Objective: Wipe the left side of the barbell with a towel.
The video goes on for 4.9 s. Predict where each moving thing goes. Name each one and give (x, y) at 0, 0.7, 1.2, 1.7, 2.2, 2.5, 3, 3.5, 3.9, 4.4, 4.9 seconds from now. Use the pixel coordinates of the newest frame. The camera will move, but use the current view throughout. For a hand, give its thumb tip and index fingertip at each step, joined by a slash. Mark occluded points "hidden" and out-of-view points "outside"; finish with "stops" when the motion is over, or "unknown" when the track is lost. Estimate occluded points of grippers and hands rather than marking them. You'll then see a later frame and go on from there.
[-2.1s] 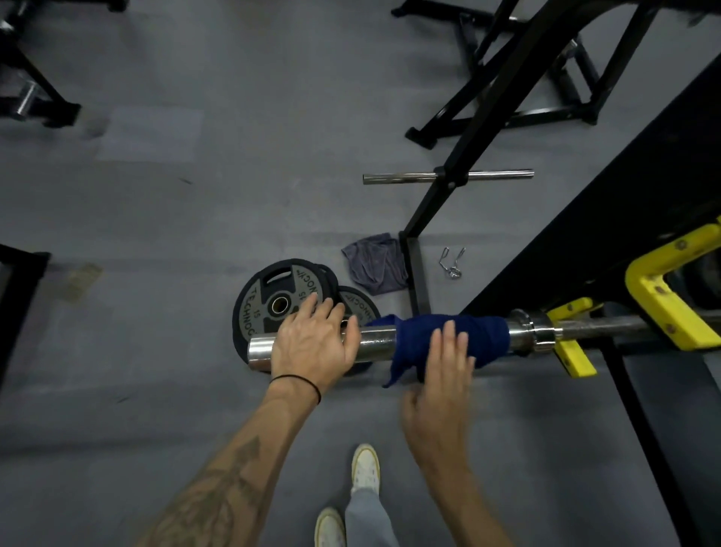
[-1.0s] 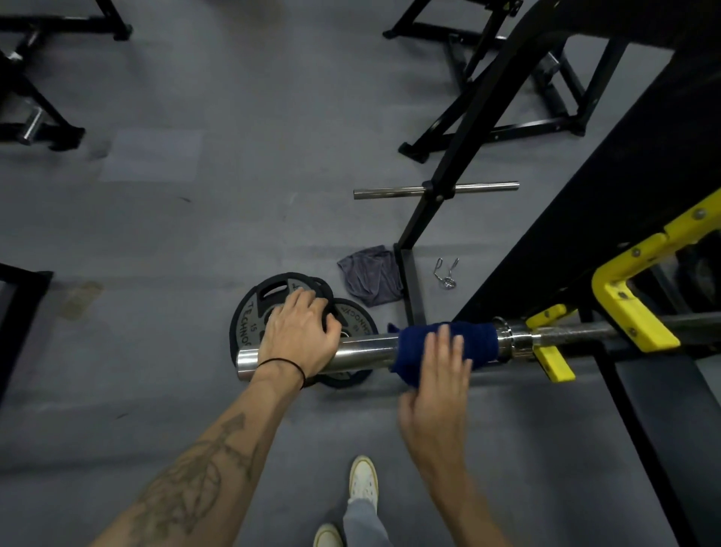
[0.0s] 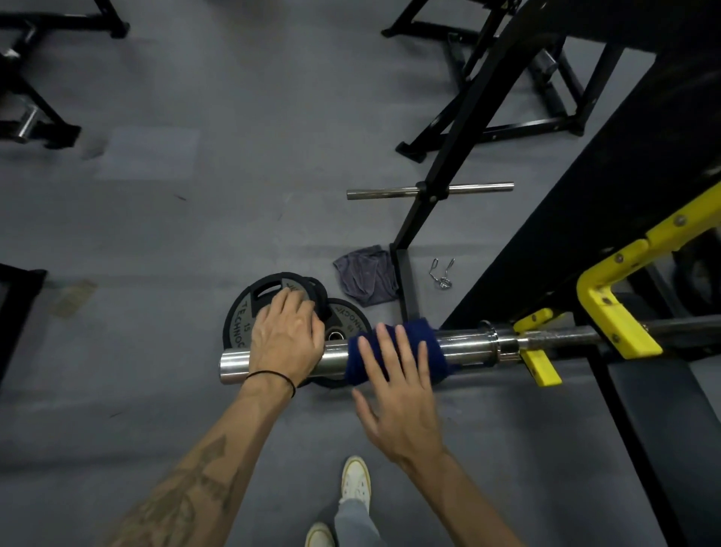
blue towel: (397, 353) (441, 353) (422, 354) (422, 351) (445, 351) (440, 349) (423, 353) (426, 355) (435, 353) (421, 354) (437, 353)
left hand: (313, 315)/(307, 315) (353, 319)/(339, 312) (351, 311)/(338, 307) (349, 302)/(343, 297) (376, 329)/(360, 333) (373, 329)/(358, 350) (371, 319)/(359, 341) (367, 304)/(360, 318) (380, 327)/(368, 320) (376, 325)/(365, 323) (374, 323)/(364, 320)
right hand: (356, 387)/(368, 335) (421, 359)/(441, 329) (387, 385)/(401, 342) (429, 380)/(441, 339) (430, 367)/(456, 332) (447, 364)/(464, 331) (385, 391)/(403, 345) (440, 373)/(457, 338) (426, 373)/(454, 338) (393, 393)/(402, 347) (428, 372)/(457, 338)

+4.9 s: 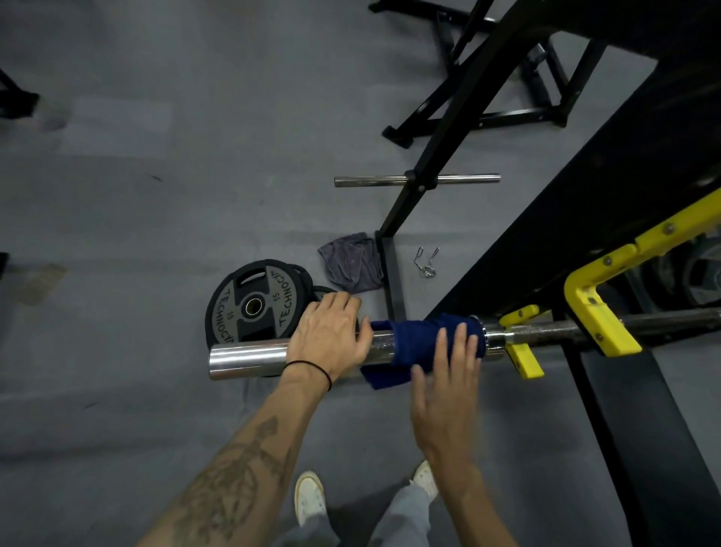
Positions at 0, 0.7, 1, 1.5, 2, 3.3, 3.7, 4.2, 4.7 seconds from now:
left hand: (365, 317)/(354, 313) (363, 318)/(352, 314) (364, 317)/(353, 314) (349, 293)/(344, 286) (368, 325)/(361, 312) (360, 302)/(356, 286) (366, 321)/(354, 320) (367, 321)/(358, 327) (367, 312)/(358, 316)
right hand: (417, 365)/(446, 331) (401, 369)/(436, 334) (423, 369)/(455, 337) (419, 376)/(435, 335) (384, 393)/(409, 346) (388, 380)/(423, 337) (385, 383)/(406, 336) (424, 374)/(454, 340) (421, 381)/(441, 341)

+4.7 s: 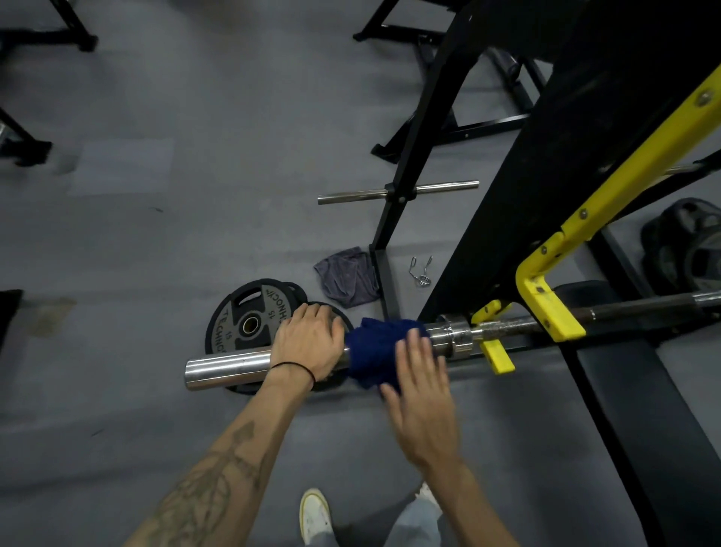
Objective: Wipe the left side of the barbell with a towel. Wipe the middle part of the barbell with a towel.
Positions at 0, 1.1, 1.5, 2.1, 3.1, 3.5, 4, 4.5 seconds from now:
blue towel: (386, 351) (411, 344) (411, 347) (489, 373) (558, 325) (571, 324) (556, 326) (552, 321)
left hand: (336, 317)/(330, 322) (312, 327)/(310, 324) (321, 348)/(317, 333) (414, 356)/(400, 331) (478, 329)/(449, 310) (476, 315)/(455, 313) (461, 299)/(454, 315) (455, 300)/(448, 318)
right hand: (389, 381)/(408, 341) (385, 365)/(410, 326) (387, 355)/(391, 327) (558, 369)/(544, 365) (510, 355)/(495, 326) (542, 336)/(548, 305) (517, 344)/(531, 310) (504, 366)/(501, 323)

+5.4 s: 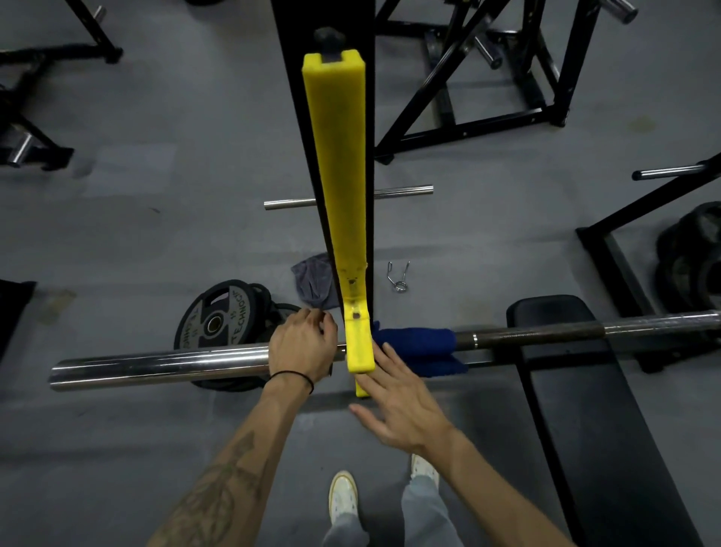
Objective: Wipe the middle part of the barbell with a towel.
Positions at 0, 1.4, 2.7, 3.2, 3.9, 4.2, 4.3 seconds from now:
blue towel: (412, 350) (425, 346) (429, 348) (432, 349) (453, 345) (430, 347) (448, 349)
right hand: (350, 401)/(350, 359) (367, 352)/(390, 340) (358, 354)/(376, 336) (363, 346)/(384, 356) (430, 341)/(445, 339) (394, 354)/(403, 338) (433, 344)/(443, 332)

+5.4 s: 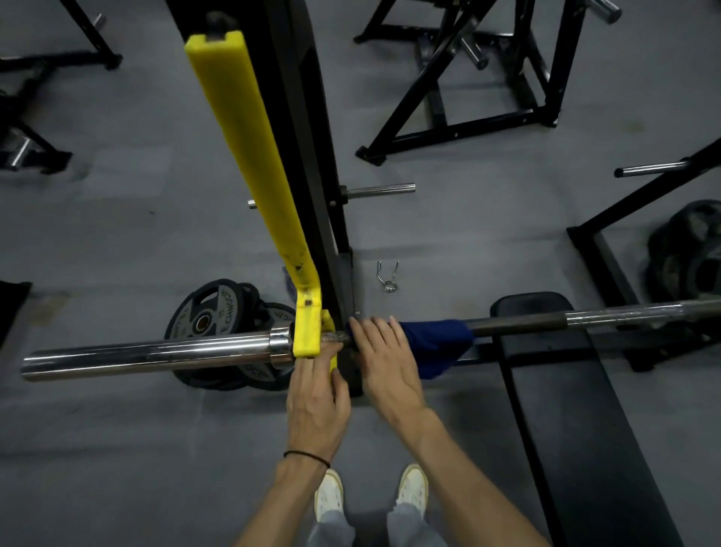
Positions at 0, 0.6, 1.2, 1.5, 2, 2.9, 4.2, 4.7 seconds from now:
blue towel: (417, 345) (434, 342) (452, 340) (454, 335) (443, 341) (414, 340) (450, 340) (446, 339)
left hand: (335, 374)/(340, 345) (360, 361)/(361, 328) (349, 377)/(364, 320) (360, 378)/(366, 335) (360, 368)/(365, 345) (348, 357)/(355, 329) (371, 353)/(376, 344) (383, 331)/(377, 326)
right hand: (362, 358)/(358, 318) (376, 357)/(373, 316) (401, 344)/(400, 310) (410, 350)/(414, 318) (415, 332)/(414, 321) (378, 391)/(376, 325) (379, 354)/(397, 303) (427, 368)/(404, 313)

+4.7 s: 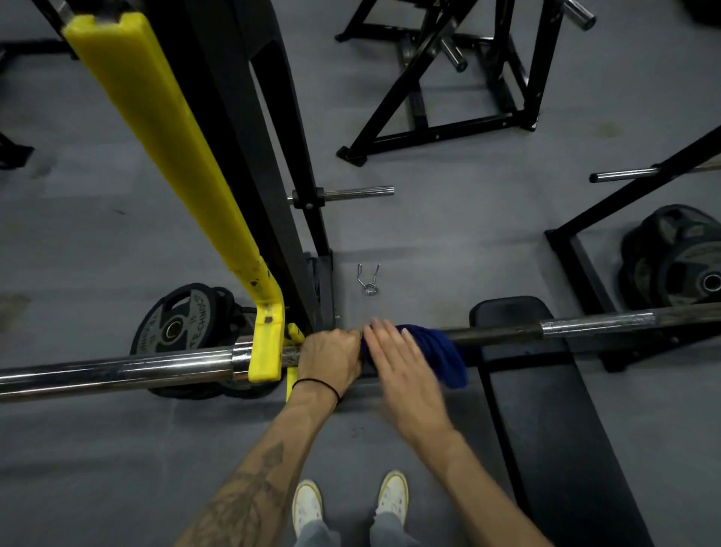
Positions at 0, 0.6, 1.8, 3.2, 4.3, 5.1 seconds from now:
blue towel: (419, 352) (451, 354) (433, 345) (474, 341) (461, 349) (457, 352)
left hand: (354, 343)/(349, 338) (360, 347)/(352, 343) (380, 353)/(359, 342) (374, 329)/(351, 334) (373, 327)/(352, 332) (382, 321)/(371, 344)
right hand: (400, 382)/(376, 324) (467, 385)/(473, 326) (427, 379)/(414, 322) (442, 388)/(458, 322) (473, 363)/(465, 311) (466, 377)/(450, 315)

